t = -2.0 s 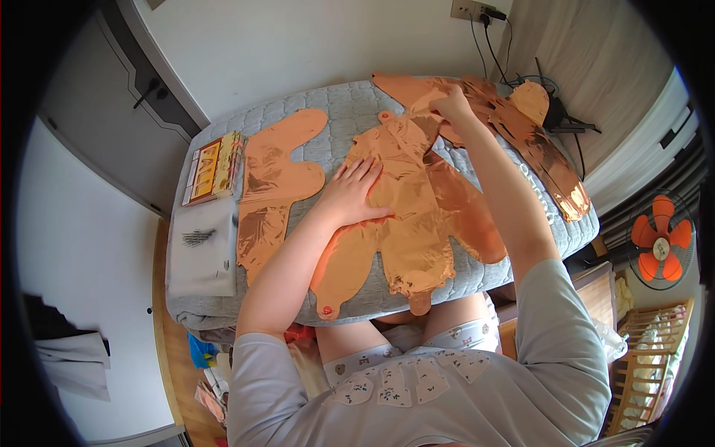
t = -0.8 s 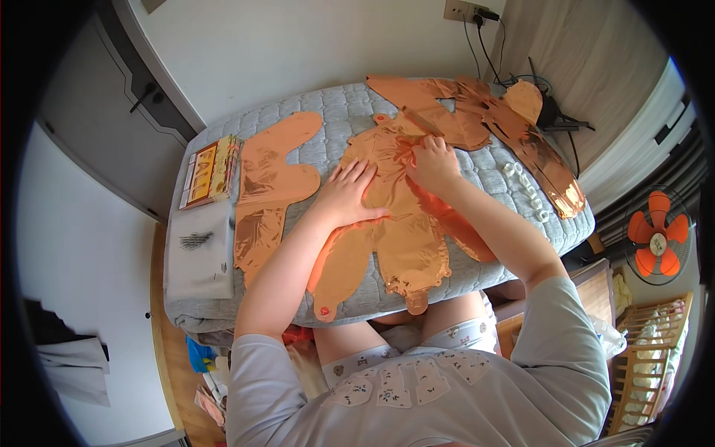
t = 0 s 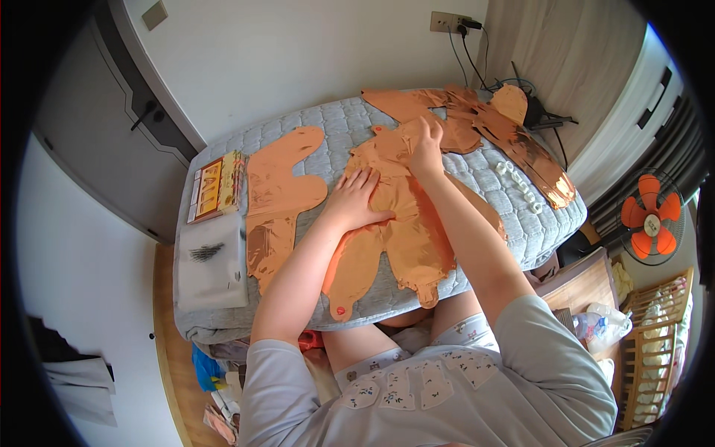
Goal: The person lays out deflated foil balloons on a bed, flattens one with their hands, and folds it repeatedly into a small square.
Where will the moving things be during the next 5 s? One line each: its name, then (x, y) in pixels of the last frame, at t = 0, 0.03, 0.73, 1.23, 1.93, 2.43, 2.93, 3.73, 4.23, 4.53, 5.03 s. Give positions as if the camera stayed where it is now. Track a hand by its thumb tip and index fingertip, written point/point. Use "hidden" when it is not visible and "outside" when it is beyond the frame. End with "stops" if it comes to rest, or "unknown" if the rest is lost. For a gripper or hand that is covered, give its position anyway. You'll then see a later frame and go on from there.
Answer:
rose-gold foil balloon: (400, 206) (400, 206) (401, 207) (407, 206) (405, 207) (399, 209) (394, 216) (392, 216) (384, 207) (379, 210) (378, 210)
left hand: (392, 218)/(375, 170) (392, 219)/(375, 170) (395, 219)/(378, 169) (395, 217)/(378, 170) (393, 217)/(376, 170) (388, 214)/(375, 171) (386, 214)/(374, 170) (385, 213)/(373, 168) (363, 160)/(369, 155) (397, 145)/(396, 139) (397, 144)/(393, 133)
right hand: (418, 152)/(425, 121) (416, 154)/(419, 122) (397, 159)/(395, 150) (447, 157)/(443, 155) (444, 194)/(435, 188) (419, 176)/(416, 153) (402, 187)/(403, 159) (391, 193)/(401, 157) (389, 194)/(400, 159) (385, 196)/(395, 161) (383, 195)/(393, 159)

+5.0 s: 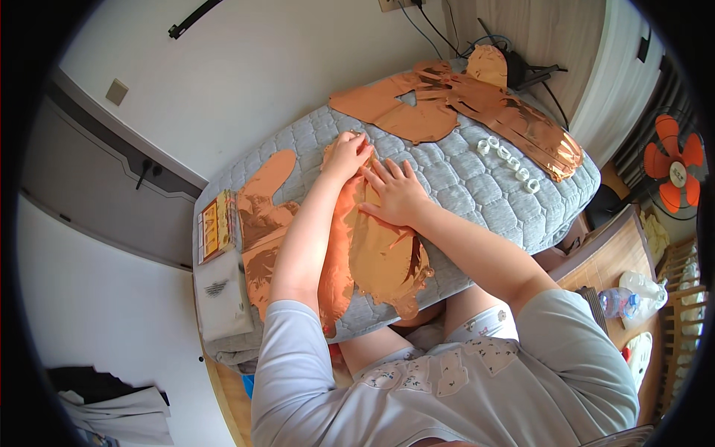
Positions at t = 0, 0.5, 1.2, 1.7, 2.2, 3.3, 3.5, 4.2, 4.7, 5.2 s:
left hand: (371, 146)/(367, 135) (372, 147)/(361, 130) (376, 149)/(364, 130) (372, 147)/(364, 129) (326, 114)/(324, 107) (404, 250)/(413, 229) (406, 256)/(418, 233) (398, 281)/(408, 246) (357, 283)/(365, 268) (380, 254)/(390, 248)

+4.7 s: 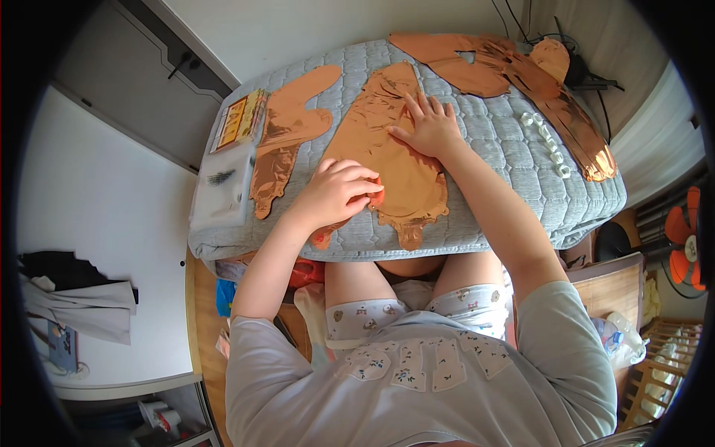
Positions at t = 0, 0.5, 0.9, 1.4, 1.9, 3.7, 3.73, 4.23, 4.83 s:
left hand: (364, 203)/(377, 190) (398, 177)/(411, 173) (399, 184)/(423, 165) (407, 192)/(410, 160) (396, 193)/(420, 180) (401, 200)/(390, 157) (401, 200)/(390, 157) (399, 203)/(386, 151) (399, 203)/(386, 146)

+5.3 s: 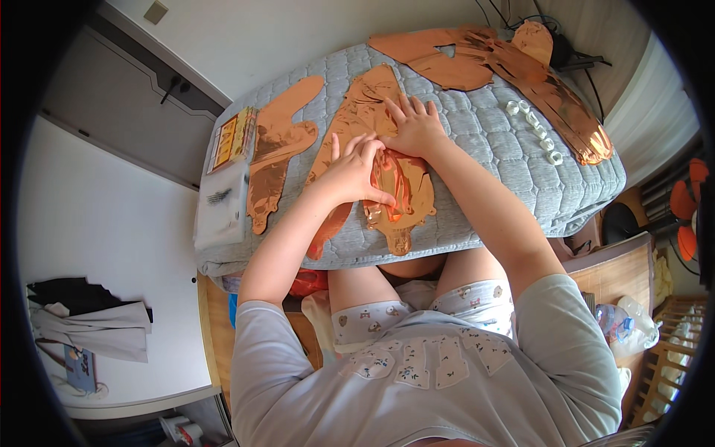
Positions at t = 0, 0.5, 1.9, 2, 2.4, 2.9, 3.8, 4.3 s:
rose-gold foil balloon: (379, 156) (374, 155) (371, 154) (373, 153) (389, 152) (392, 146) (397, 150) (398, 151)
left hand: (391, 207)/(377, 146) (391, 206)/(381, 170) (317, 227)/(321, 226) (325, 212)/(325, 208) (414, 189)/(408, 187) (378, 139)/(366, 111) (384, 146)/(374, 116) (392, 150)/(385, 120)
right hand: (376, 140)/(389, 98) (383, 140)/(389, 98) (386, 139)/(391, 97) (385, 140)/(391, 97) (403, 128)/(392, 99) (398, 125)/(391, 98) (397, 122)/(399, 113) (401, 124)/(399, 111)

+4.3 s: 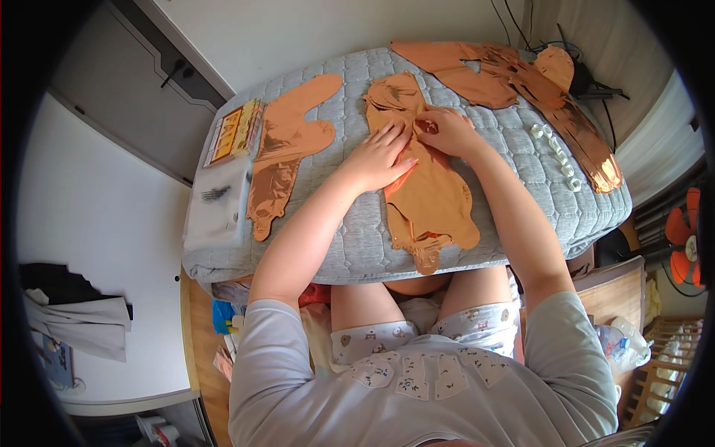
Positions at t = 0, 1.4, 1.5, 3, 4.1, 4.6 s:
left hand: (414, 161)/(406, 129) (379, 135)/(373, 115) (378, 135)/(373, 115) (412, 170)/(397, 124) (419, 183)/(407, 128) unknown
right hand: (424, 135)/(421, 121) (408, 216)/(389, 198) (407, 216)/(388, 199) (429, 145)/(427, 139) (480, 193)/(462, 185) (443, 190)/(428, 164)

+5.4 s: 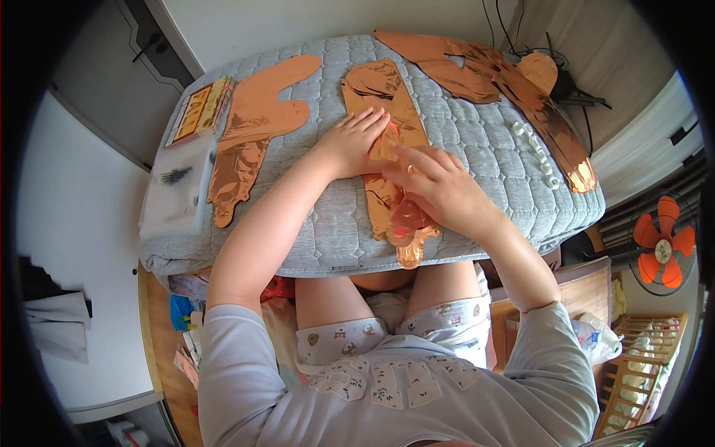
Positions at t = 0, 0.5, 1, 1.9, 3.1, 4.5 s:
rose-gold foil balloon: (393, 156) (393, 157) (396, 157) (394, 157) (392, 188) (392, 198)
left hand: (394, 170)/(383, 115) (393, 155)/(384, 111) (393, 177)/(387, 115) (389, 177)/(387, 116) (383, 216)/(393, 153) (360, 236)/(396, 217)
right hand: (415, 196)/(396, 179) (417, 207)/(404, 194) (417, 181)/(410, 167) (429, 215)/(398, 138) (439, 231)/(419, 201) (434, 238)/(422, 212)

